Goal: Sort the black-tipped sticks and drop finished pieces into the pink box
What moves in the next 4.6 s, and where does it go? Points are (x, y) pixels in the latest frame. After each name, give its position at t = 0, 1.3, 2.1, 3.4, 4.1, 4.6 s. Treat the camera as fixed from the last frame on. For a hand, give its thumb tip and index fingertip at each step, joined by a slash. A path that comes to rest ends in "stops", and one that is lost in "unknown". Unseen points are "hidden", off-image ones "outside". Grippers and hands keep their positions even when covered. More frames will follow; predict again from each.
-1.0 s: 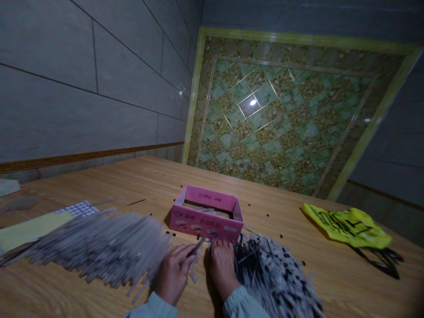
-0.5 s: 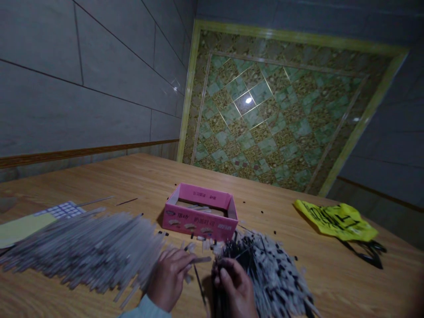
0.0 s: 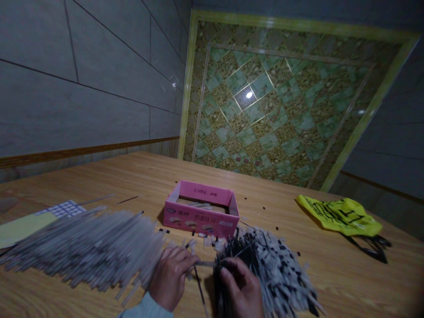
translucent plastic tube: (199, 263) (200, 268) (200, 269) (195, 257) (177, 243) (185, 251)
left hand: (191, 266)/(203, 260) (196, 271)/(205, 269) (194, 270)/(202, 271) (187, 261)/(198, 253) (184, 246)/(185, 241) (189, 249)/(188, 250)
right hand: (223, 270)/(221, 264) (223, 270)/(220, 277) (221, 271)/(220, 289) (219, 264)/(217, 283) (203, 282)/(197, 276) (201, 283)/(202, 280)

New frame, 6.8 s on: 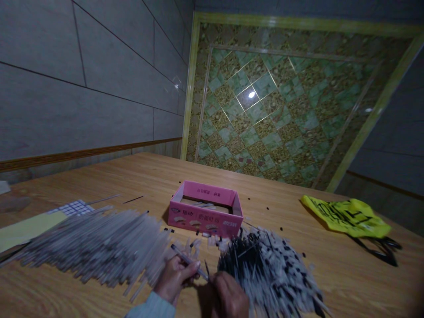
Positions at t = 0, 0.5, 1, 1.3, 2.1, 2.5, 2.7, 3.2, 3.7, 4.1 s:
translucent plastic tube: (191, 263) (193, 267) (191, 257) (192, 258) (194, 264) (196, 259) (210, 230) hidden hidden hidden
left hand: (200, 261)/(193, 265) (204, 269)/(193, 272) (198, 253)/(191, 256) (198, 253)/(193, 255) (200, 259)/(196, 261) (201, 256)/(199, 260) (201, 255)/(204, 270) (217, 296)/(220, 297) (220, 308)/(219, 314) (221, 314)/outside
right hand: (216, 284)/(207, 289) (212, 286)/(213, 293) (220, 269)/(217, 264) (213, 281)/(209, 277) (214, 286)/(210, 290) (212, 275)/(209, 297) (225, 246)/(222, 261) (219, 204)/(218, 208) unknown

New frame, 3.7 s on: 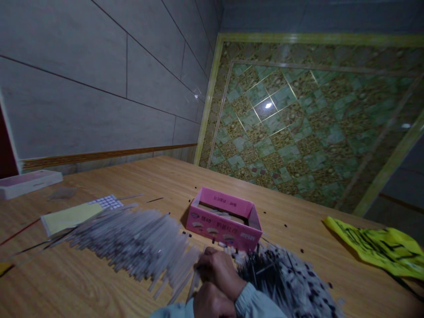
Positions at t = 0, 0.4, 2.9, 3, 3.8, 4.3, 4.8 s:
translucent plastic tube: hidden hidden (201, 251) (200, 251) (203, 254) (215, 262) (207, 255)
left hand: outside outside (200, 245)/(201, 246) (200, 245)/(200, 246) (205, 246)/(206, 255) (213, 253)/(214, 257) (206, 253)/(208, 252)

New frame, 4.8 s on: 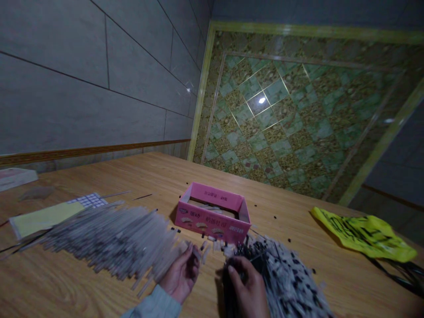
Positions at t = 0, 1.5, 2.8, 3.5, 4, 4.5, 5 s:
translucent plastic tube: (194, 250) (191, 248) (200, 257) (196, 250) (198, 253) (198, 254) (200, 255)
left hand: (193, 248)/(195, 246) (193, 245)/(193, 245) (200, 255)/(202, 253) (199, 252)/(197, 248) (203, 252)/(200, 252) stops
right hand: (231, 266)/(228, 264) (208, 245)/(205, 239) (216, 270)/(211, 264) (222, 265)/(220, 265) (222, 269)/(223, 265) stops

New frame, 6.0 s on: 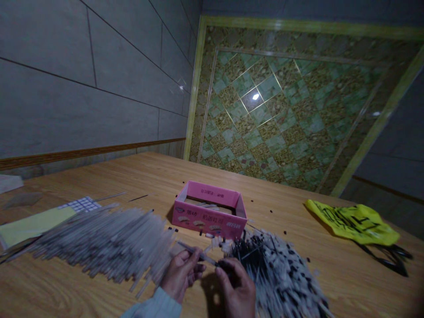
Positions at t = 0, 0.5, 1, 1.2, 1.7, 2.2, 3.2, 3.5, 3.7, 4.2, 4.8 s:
translucent plastic tube: (198, 254) (198, 256) (195, 251) (181, 241) (188, 246) (192, 249) (196, 258) (206, 284) stops
small black cap: (218, 265) (218, 266) (202, 256) (196, 252) (198, 263) hidden hidden hidden hidden hidden hidden
left hand: (202, 249)/(201, 254) (203, 251)/(202, 259) (198, 247)/(198, 253) (186, 239)/(186, 240) (190, 241)/(192, 243) (194, 244)/(193, 249) (200, 251)/(202, 255) (209, 275)/(213, 290) (209, 277)/(212, 294) (209, 278)/(212, 296) (210, 280)/(212, 298)
right hand: (220, 268)/(219, 265) (220, 269)/(219, 270) (211, 272)/(210, 269) (196, 281)/(189, 272) (208, 281)/(202, 280) (209, 271)/(208, 269) (232, 259)/(228, 262) (239, 256)/(239, 255) (238, 254)/(237, 256) (235, 256)/(232, 260) (230, 262)/(228, 261)

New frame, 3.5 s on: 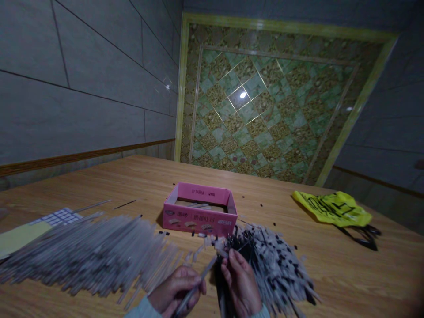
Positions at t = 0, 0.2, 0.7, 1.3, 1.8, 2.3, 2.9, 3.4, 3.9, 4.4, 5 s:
translucent plastic tube: (197, 284) (197, 286) (199, 285) (199, 284) (203, 292) (203, 293) (196, 288) (199, 287) (203, 287) (210, 292) (191, 255)
left hand: (200, 275)/(204, 289) (199, 277)/(203, 293) (200, 278)/(203, 295) (201, 279)/(204, 297) (203, 289)/(205, 308) (204, 291)/(205, 309) (199, 281)/(201, 298) (200, 282)/(204, 299) (204, 285)/(207, 303) (212, 293)/(211, 310) (195, 257)/(199, 256)
right hand: (229, 252)/(230, 251) (229, 251)/(228, 252) (226, 252)/(223, 257) (221, 259)/(220, 259) (221, 255)/(229, 276) unknown

